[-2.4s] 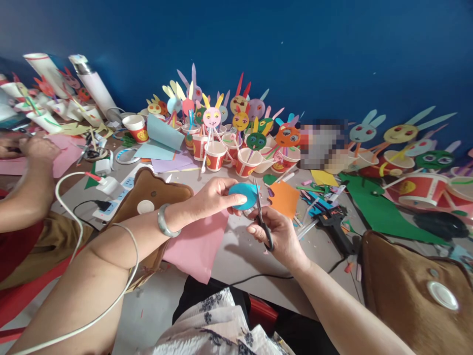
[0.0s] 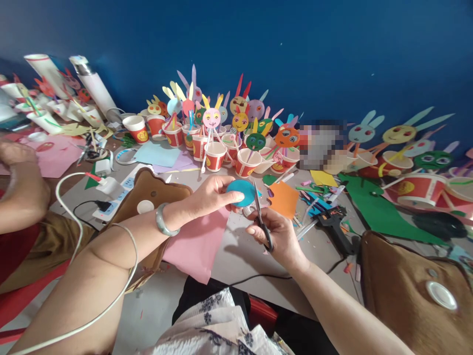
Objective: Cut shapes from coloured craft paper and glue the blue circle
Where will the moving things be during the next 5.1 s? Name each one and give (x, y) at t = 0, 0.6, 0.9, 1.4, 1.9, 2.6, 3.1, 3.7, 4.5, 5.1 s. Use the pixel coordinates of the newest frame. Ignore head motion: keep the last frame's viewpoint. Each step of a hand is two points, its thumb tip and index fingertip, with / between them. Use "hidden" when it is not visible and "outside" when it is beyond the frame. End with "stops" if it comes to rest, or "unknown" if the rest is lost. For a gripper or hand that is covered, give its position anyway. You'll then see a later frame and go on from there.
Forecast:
black-handled scissors: (260, 217) (260, 217) (260, 217) (260, 217) (260, 217) (266, 209) (258, 218) stops
blue paper circle: (241, 192) (241, 195) (241, 196) (240, 193) (240, 192) (239, 190) (238, 198) (238, 201) stops
left hand: (246, 195)/(241, 199) (247, 199)/(244, 202) (246, 198)/(242, 201) (244, 196)/(241, 198) (243, 195)/(239, 197) (242, 193)/(238, 196) (239, 199)/(241, 200) (239, 203)/(251, 196) (239, 203)/(250, 192) (238, 203)/(247, 200)
right hand: (243, 230)/(250, 222) (242, 228)/(249, 220) (243, 229)/(250, 221) (242, 228)/(250, 221) (244, 228)/(250, 223) (248, 219)/(254, 215) (242, 230)/(247, 219) stops

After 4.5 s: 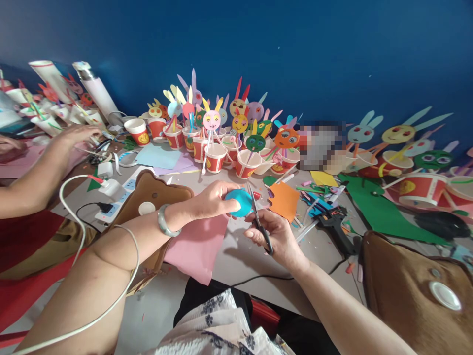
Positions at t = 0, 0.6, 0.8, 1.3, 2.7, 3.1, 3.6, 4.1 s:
black-handled scissors: (257, 219) (259, 217) (268, 211) (277, 208) (281, 207) (275, 211) (276, 208) (254, 215)
blue paper circle: (239, 203) (239, 203) (242, 202) (248, 209) (231, 231) (223, 235) stops
left hand: (239, 204)/(250, 193) (239, 204)/(247, 200) (244, 206)/(248, 204) (246, 190)/(239, 207) (227, 221)/(225, 227) (222, 223)/(222, 226) (249, 211)/(234, 216) (242, 204)/(236, 214)
right hand: (243, 232)/(248, 224) (243, 229)/(249, 223) (249, 219)/(256, 215) (253, 216)/(261, 207) (266, 208)/(270, 203) (263, 210)/(266, 205) (265, 207)/(268, 202) (250, 216)/(251, 212)

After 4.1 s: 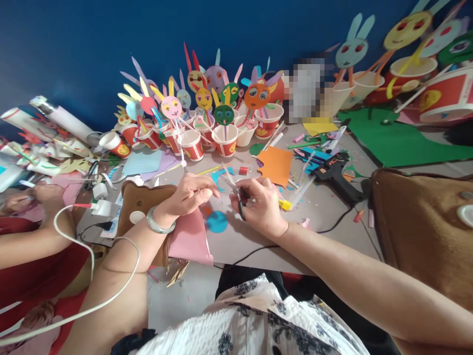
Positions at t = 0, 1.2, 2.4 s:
black-handled scissors: (238, 193) (278, 172) (288, 168)
left hand: (212, 189)/(217, 198) (187, 170)/(205, 183) (179, 157)/(201, 178)
right hand: (235, 195)/(234, 191) (272, 172)/(272, 167) (278, 170)/(281, 166)

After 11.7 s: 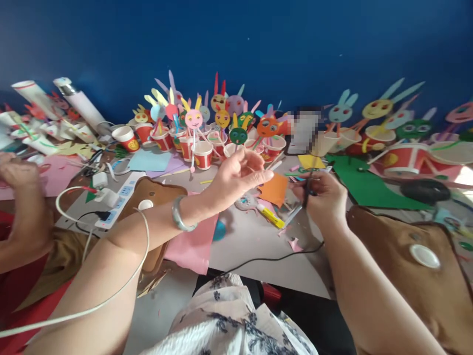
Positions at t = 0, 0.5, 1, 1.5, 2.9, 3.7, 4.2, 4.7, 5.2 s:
black-handled scissors: (309, 179) (269, 198) (275, 196) (313, 179) (300, 186) (290, 192) (286, 190) (272, 192) (301, 184)
small pink paper piece: (265, 206) (267, 206) (268, 205) (292, 183) (283, 186) (274, 196) (250, 192) (244, 178) (250, 185)
orange paper piece: (274, 188) (274, 188) (274, 188) (274, 188) (274, 188) (274, 188) (274, 188) (272, 181) (287, 181)
left hand: (274, 172)/(260, 167) (249, 199)/(244, 202) (252, 194)/(248, 195) (254, 233)/(258, 219) (176, 250)/(185, 243) (247, 225)/(248, 220) (246, 202)/(252, 202) (236, 185)/(243, 184) (244, 197)/(251, 194)
right hand: (288, 186)/(297, 178) (271, 206)/(271, 199) (277, 204)/(273, 195) (292, 186)/(301, 176) (288, 190)/(294, 181) (274, 199)/(281, 189) (272, 192)/(282, 185) (275, 199)/(273, 189) (295, 189)/(297, 177)

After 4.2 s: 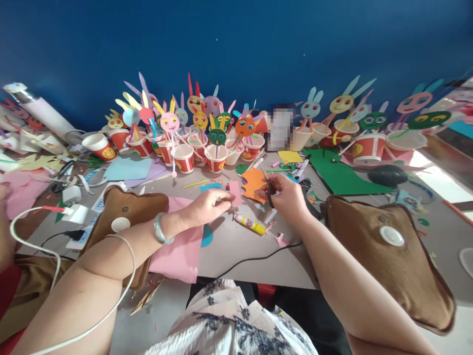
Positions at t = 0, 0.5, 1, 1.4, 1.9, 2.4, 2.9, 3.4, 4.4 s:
black-handled scissors: (268, 187) (256, 190) (280, 180) (277, 181) (277, 180) (277, 179) (283, 178) (301, 173) hidden
small pink paper piece: (234, 192) (227, 179) (233, 186) (239, 196) stops
orange paper piece: (254, 183) (253, 180) (267, 179) (264, 181) (264, 182) (262, 182) (265, 181) (270, 171) hidden
left hand: (230, 203)/(236, 202) (218, 187)/(225, 185) (227, 198)/(234, 194) (197, 203)/(208, 212) (184, 210)/(184, 217) (184, 209)/(192, 217) (195, 207)/(198, 215) (201, 207)/(201, 214) (221, 215)/(230, 207)
right hand: (254, 191)/(263, 183) (259, 196)/(256, 187) (276, 185)/(276, 173) (274, 186)/(273, 175) (274, 186)/(274, 177) (274, 186)/(275, 176) (274, 185)/(278, 173) (287, 178)/(297, 166) unknown

